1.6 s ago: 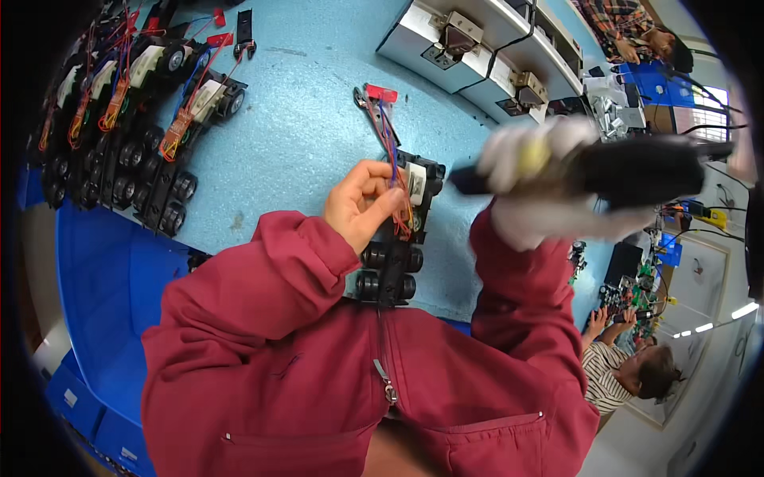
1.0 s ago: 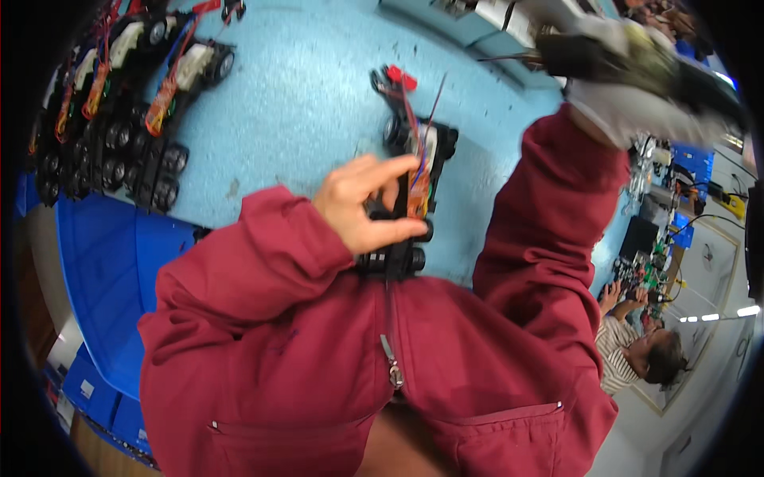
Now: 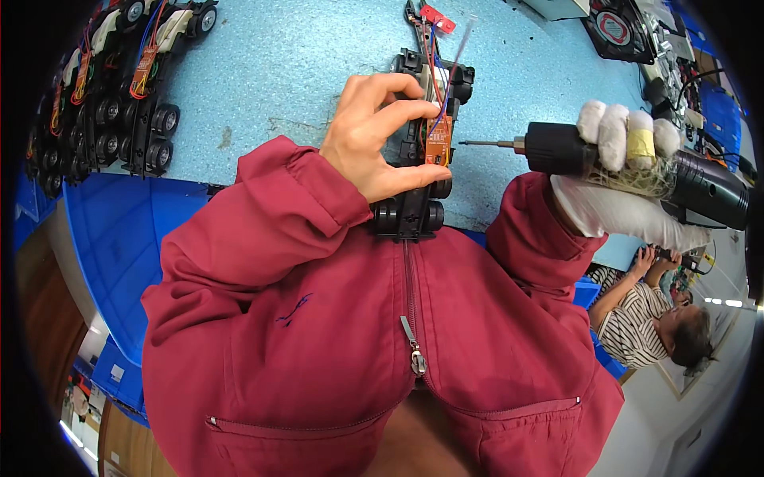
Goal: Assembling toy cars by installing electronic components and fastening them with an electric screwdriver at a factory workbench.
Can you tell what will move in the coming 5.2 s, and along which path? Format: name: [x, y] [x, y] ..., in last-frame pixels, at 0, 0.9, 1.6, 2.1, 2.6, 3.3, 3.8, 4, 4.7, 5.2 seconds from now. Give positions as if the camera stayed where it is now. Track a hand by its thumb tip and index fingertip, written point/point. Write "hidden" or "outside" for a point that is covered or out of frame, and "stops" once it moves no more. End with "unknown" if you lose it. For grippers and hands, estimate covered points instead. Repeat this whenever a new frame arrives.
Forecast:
black electric screwdriver: [633, 169] [611, 146] [684, 57] hidden hidden [597, 116] [586, 124] [591, 143] [566, 141] [526, 136]
left hand: [435, 167]/[434, 109] [435, 164]/[438, 107] [437, 171]/[435, 112] [435, 179]/[434, 116] [437, 170]/[437, 111] [436, 169]/[436, 110] [435, 166]/[440, 107] [433, 173]/[440, 115] [415, 138]/[419, 128] [421, 121]/[423, 116]
right hand: [696, 264]/[662, 170] [697, 268]/[617, 116] unknown

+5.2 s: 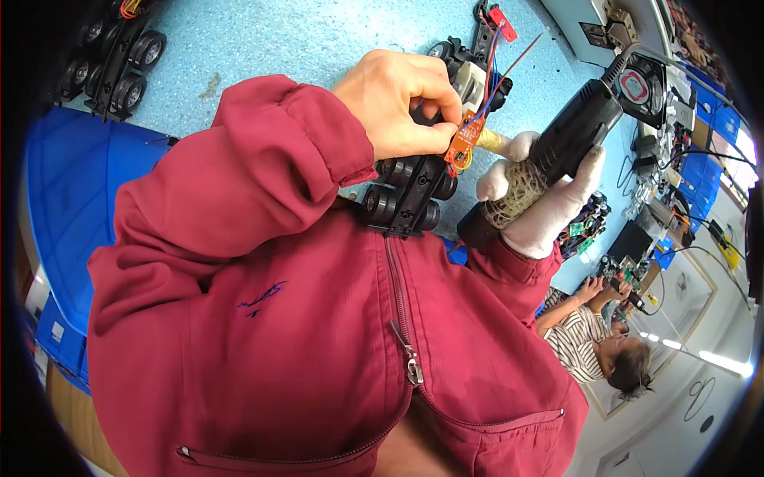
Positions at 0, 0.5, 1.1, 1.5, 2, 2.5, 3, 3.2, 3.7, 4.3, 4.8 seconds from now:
black electric screwdriver: [537, 169] [641, 192] hidden hidden [631, 234] [621, 203] [612, 229] [601, 271] [618, 248] [602, 236] [545, 186]
black toy truck chassis with wired circuit board: [437, 145] [435, 141] [435, 141] [435, 141] [436, 143] [435, 141] [438, 140] [442, 135] outside hidden hidden
black toy truck chassis with wired circuit board: hidden hidden hidden hidden hidden hidden hidden hidden hidden [575, 219] [495, 190]
right hand: [609, 161]/[530, 148] [685, 220]/[649, 172] unknown

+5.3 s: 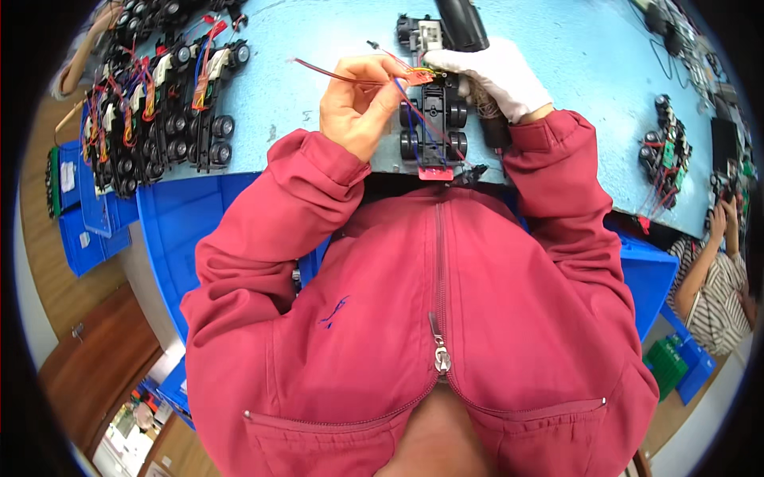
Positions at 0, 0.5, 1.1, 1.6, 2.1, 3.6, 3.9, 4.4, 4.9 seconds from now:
black electric screwdriver: [474, 62] [482, 52] [480, 80] [482, 82] [489, 84] [539, 48] hidden hidden [540, 1]
black toy truck chassis with wired circuit board: [432, 95] [441, 77] [422, 86] [420, 84] [423, 81] [411, 74] [409, 89] [425, 77] [428, 82]
left hand: [412, 97]/[405, 76] [317, 101]/[328, 85] [386, 29]/[389, 7] [376, 47]/[381, 44] [357, 101]/[370, 103] [397, 81]/[387, 70] [400, 101]/[385, 72] [410, 84]/[392, 53] [418, 78]/[399, 49]
right hand: [434, 58]/[449, 69] [436, 39]/[443, 49] [449, 72]/[451, 81] [457, 72]/[455, 81] [464, 68]/[463, 79] [613, 106]/[523, 34] unknown

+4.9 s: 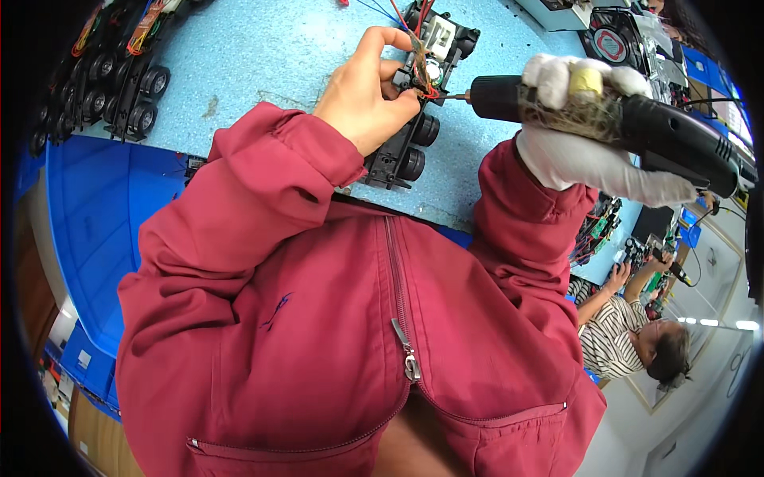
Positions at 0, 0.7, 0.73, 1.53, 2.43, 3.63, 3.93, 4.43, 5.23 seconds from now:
black electric screwdriver: [603, 117] [575, 97] [580, 108] [639, 98] [559, 41] outside [680, 59] [623, 118] [608, 96]
black toy truck chassis with wired circuit board: [418, 101] [423, 91] [422, 91] [422, 87] [417, 96] [411, 111] [409, 114] [409, 114] [412, 109]
left hand: [409, 93]/[404, 52] [418, 95]/[404, 51] [418, 95]/[401, 51] [439, 31]/[441, 10] [431, 40]/[434, 14] [405, 74]/[408, 48] [423, 136]/[436, 72] [430, 132]/[437, 72] [433, 128]/[440, 68]
right hand: [676, 218]/[626, 85] [652, 225]/[566, 49] [644, 232]/[568, 52] [703, 185]/[668, 69] [675, 163]/outside unknown

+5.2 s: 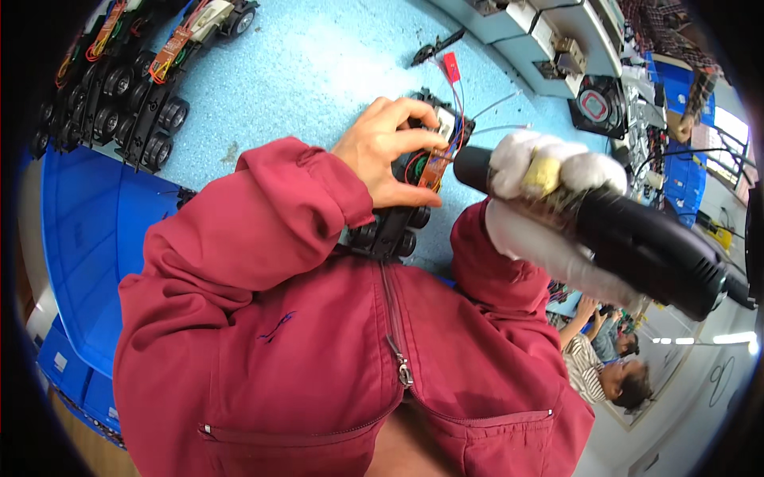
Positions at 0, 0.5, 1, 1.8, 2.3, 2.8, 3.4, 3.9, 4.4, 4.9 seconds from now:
black electric screwdriver: [579, 212] outside [637, 199] [577, 233] [589, 254] [594, 258] [579, 250] [525, 223] [485, 176] [459, 204]
black toy truck chassis with wired circuit board: [412, 179] [412, 181] [406, 175] [411, 177] [409, 173] outside outside hidden hidden hidden
black toy truck chassis with wired circuit board: hidden hidden hidden hidden [567, 264] [567, 264] [561, 262] [485, 270] [469, 266] [418, 218]
left hand: [429, 199]/[443, 147] [425, 206]/[437, 153] [410, 191]/[436, 145] [418, 190]/[447, 145] [423, 195]/[446, 110] outside unknown

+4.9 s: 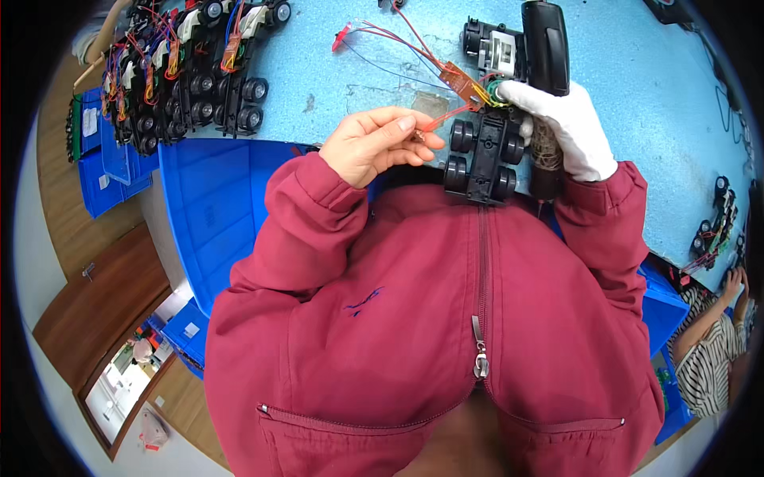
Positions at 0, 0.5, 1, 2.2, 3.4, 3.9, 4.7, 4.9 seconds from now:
black electric screwdriver: [547, 101] [548, 100] [629, 105] hidden [627, 62] [616, 48] hidden hidden
black toy truck chassis with wired circuit board: [492, 113] [490, 112] [502, 116] [492, 87] [475, 76] [462, 72] [475, 58] [475, 48]
left hand: [404, 118]/[431, 122] [442, 143]/[442, 147] [476, 138]/[481, 127] [482, 118]/[454, 85] [498, 90]/[467, 58] [497, 97]/[447, 47] [492, 89]/[463, 45] [505, 43]/[494, 28]
right hand: [508, 89]/[503, 84] [513, 82]/[507, 88] [682, 100]/[614, 69] unknown

